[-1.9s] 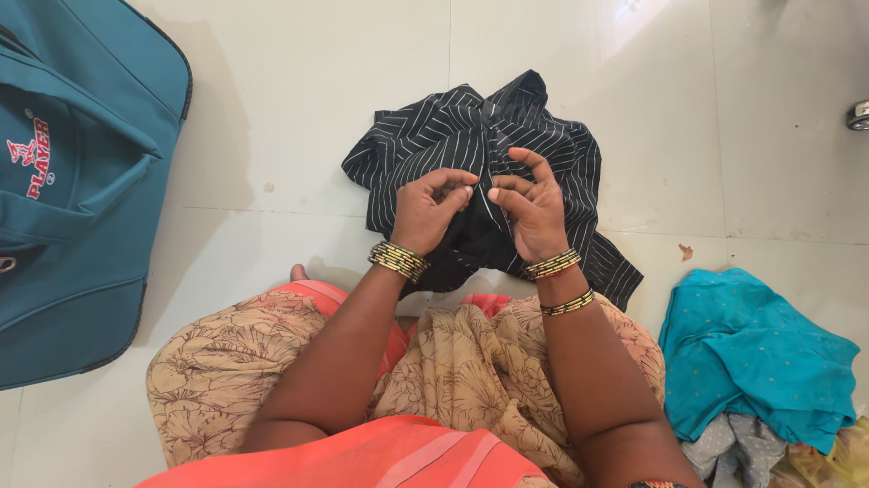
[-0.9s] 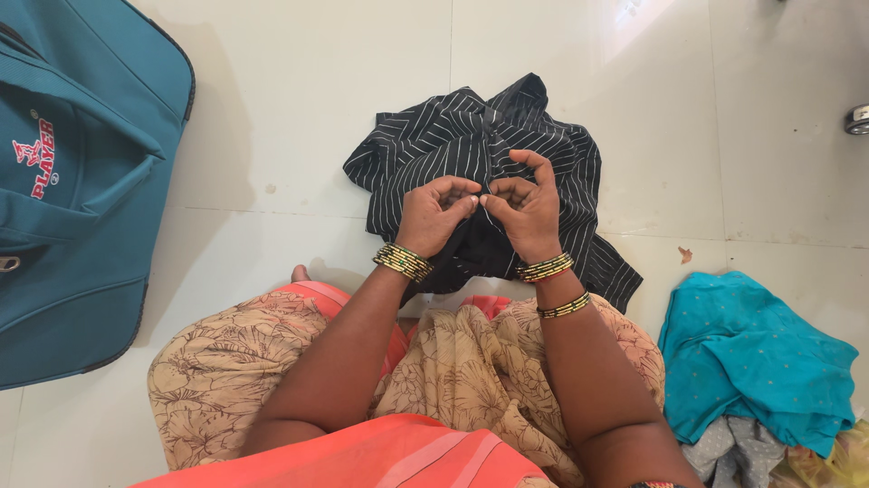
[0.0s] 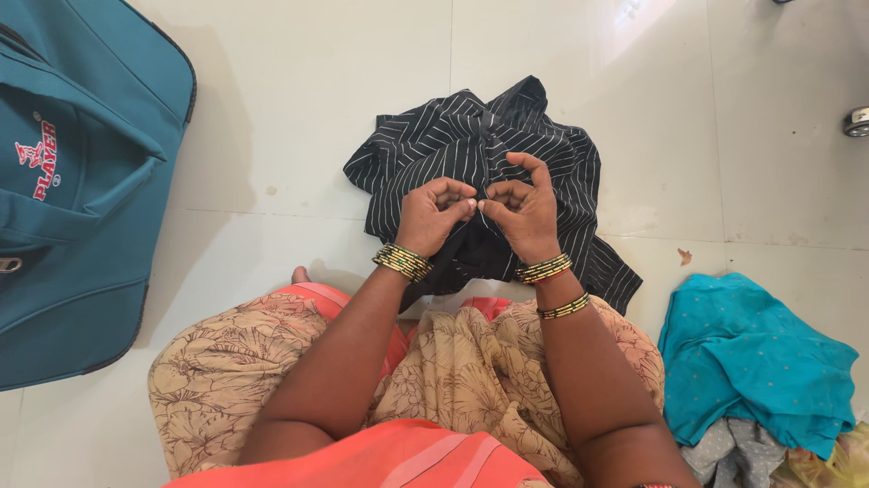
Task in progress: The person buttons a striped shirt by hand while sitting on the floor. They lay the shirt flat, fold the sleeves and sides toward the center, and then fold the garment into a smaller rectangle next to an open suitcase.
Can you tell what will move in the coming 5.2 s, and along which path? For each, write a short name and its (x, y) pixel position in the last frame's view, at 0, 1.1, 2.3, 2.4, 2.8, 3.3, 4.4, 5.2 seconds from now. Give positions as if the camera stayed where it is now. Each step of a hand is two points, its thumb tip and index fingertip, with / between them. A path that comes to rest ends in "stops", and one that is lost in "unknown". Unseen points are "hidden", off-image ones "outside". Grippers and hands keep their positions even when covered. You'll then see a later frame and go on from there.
left hand: (472, 202)/(474, 193) (469, 199)/(466, 199) (475, 204)/(474, 196) (483, 210)/(478, 198) (476, 226)/(465, 205) (460, 207)/(447, 200) (466, 216)/(455, 214) (470, 204)/(464, 200)
right hand: (483, 204)/(510, 159) (470, 204)/(494, 162) (485, 194)/(501, 160) (496, 186)/(515, 154) (528, 171)/(547, 149) (547, 201)/(553, 165) (476, 222)/(477, 203) (475, 213)/(474, 203)

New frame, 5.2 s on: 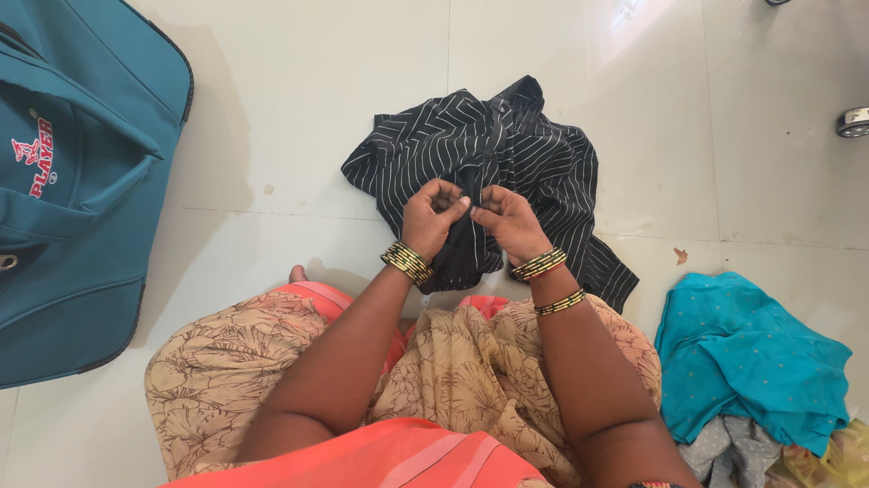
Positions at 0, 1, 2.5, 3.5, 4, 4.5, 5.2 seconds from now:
right hand: (472, 211)/(471, 201) (481, 202)/(498, 178) (494, 201)/(509, 164) (483, 209)/(501, 169) (485, 199)/(505, 166) (467, 204)/(485, 167) (469, 203)/(488, 165)

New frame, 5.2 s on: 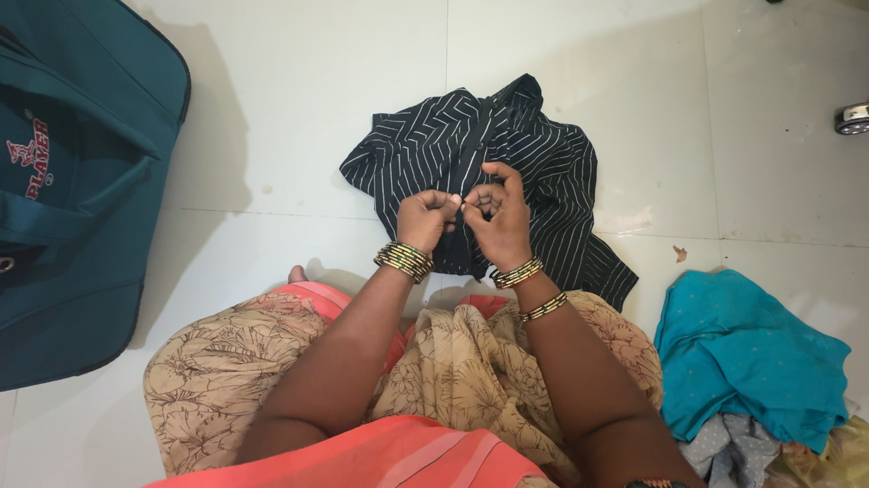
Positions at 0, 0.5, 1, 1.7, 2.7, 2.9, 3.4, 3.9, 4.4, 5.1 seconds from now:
black shirt with white stripes: (479, 176) (477, 179) (479, 182) (484, 199) (479, 205) (475, 212) (464, 227) (471, 222) (464, 235) (461, 224)
left hand: (457, 198)/(458, 203) (463, 199)/(464, 208) (477, 219)/(468, 225) (439, 267)/(458, 255) (461, 270)/(459, 257) (458, 214)/(449, 217) (466, 228)/(464, 226) (471, 260)/(465, 248) (435, 200)/(411, 182) (385, 164)/(382, 181)
right hand: (467, 204)/(486, 166) (478, 200)/(490, 169) (482, 212)/(496, 173) (465, 246)/(463, 222) (539, 148)/(535, 142) (527, 169)/(531, 161) (508, 241)/(516, 225) (480, 229)/(508, 215) (486, 222)/(485, 196) (559, 207)/(564, 172)

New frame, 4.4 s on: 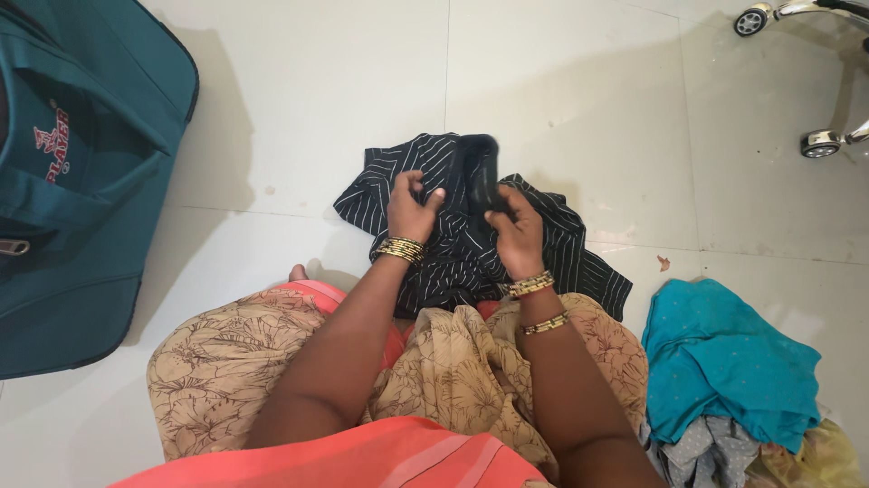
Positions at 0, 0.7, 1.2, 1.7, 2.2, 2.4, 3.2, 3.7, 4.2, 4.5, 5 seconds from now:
black shirt with white stripes: (470, 228) (473, 214) (471, 200) (470, 207) (476, 205) (474, 204) (451, 209) (446, 206) (445, 210) stops
left hand: (441, 194)/(419, 176) (404, 153)/(399, 170) (415, 145)/(422, 158) (431, 236)/(408, 214) (452, 240)/(438, 243) (432, 202)/(422, 163) (407, 184)/(402, 189) (411, 182)/(407, 175) stops
right hand: (492, 215)/(492, 191) (564, 201)/(570, 168) (529, 184)/(535, 165) (456, 271)/(448, 242) (502, 239)/(492, 238) (501, 239)/(489, 238) (454, 158)/(458, 164) (453, 161)/(456, 158) (422, 185)/(427, 180) stops

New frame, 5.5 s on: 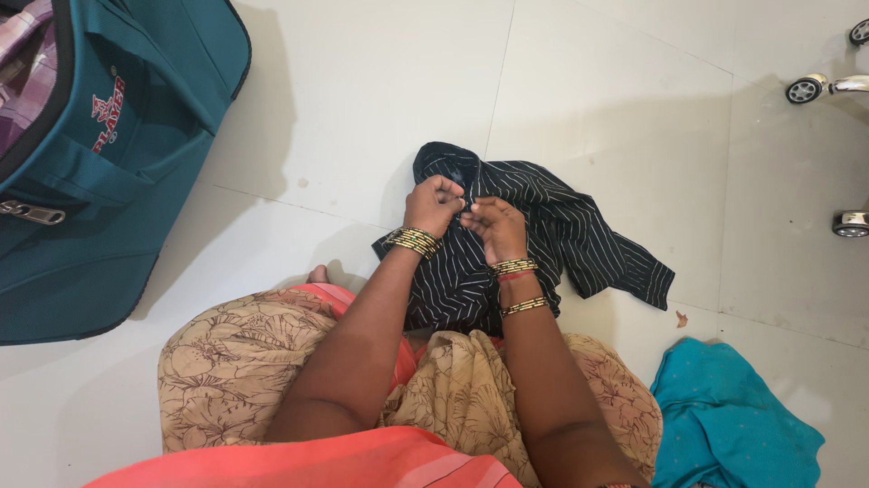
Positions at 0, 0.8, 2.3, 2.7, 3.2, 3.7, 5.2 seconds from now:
black shirt with white stripes: (487, 239) (488, 239) (481, 234) (481, 233) (480, 230) (486, 240) (619, 139)
left hand: (462, 203)/(458, 194) (458, 203)/(458, 198) (419, 191)/(396, 179) (448, 191)/(439, 172) (451, 200)/(443, 191) (418, 211)/(407, 204) unknown
right hand: (477, 206)/(474, 203) (467, 209)/(466, 211) (488, 221)/(494, 206) (477, 184)/(488, 174) (476, 203)/(487, 189) (497, 178)/(508, 148) outside

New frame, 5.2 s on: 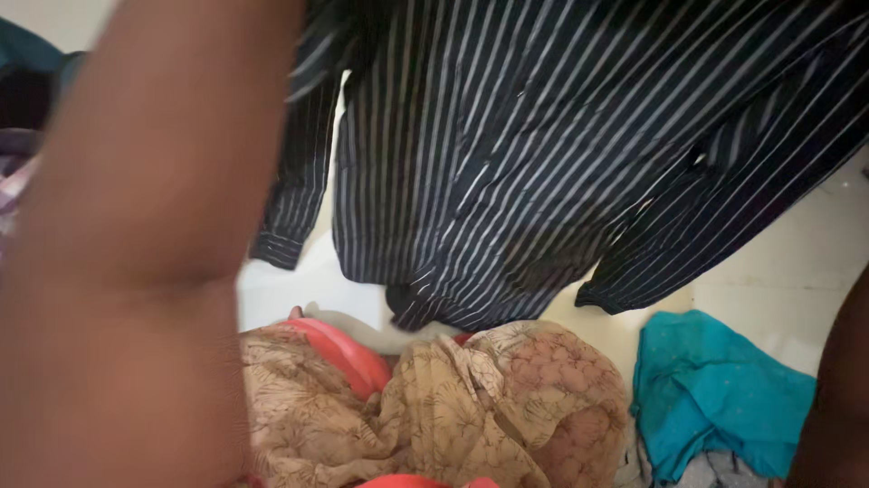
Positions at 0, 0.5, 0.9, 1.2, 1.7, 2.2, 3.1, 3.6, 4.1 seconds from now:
black shirt with white stripes: (509, 136) (506, 153) (503, 175) (498, 154) (450, 163) (428, 158) (425, 163) (427, 162) (434, 172)

